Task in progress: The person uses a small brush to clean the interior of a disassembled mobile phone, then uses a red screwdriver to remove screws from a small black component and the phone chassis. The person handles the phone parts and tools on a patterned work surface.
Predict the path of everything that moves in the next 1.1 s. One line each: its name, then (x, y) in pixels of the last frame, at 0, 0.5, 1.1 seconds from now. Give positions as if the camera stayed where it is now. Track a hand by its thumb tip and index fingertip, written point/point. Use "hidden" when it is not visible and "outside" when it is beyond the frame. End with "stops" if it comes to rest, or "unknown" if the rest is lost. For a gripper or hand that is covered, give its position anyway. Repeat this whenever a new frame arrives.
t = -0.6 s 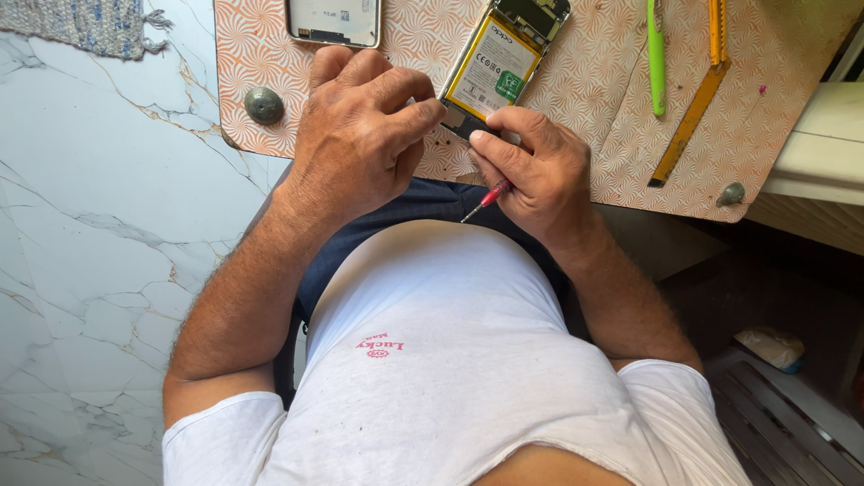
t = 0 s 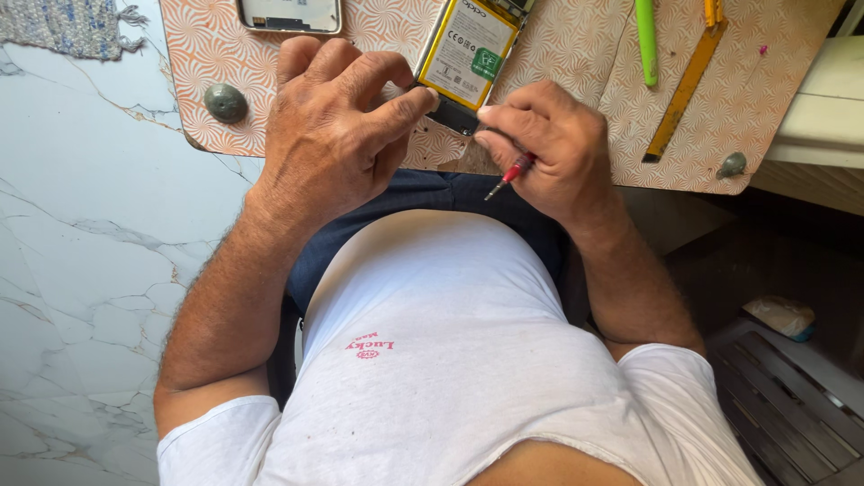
red screwdriver: (512, 174) (500, 172) (495, 181)
right hand: (476, 136)/(486, 113) (464, 140)/(476, 108) (461, 145)/(474, 122)

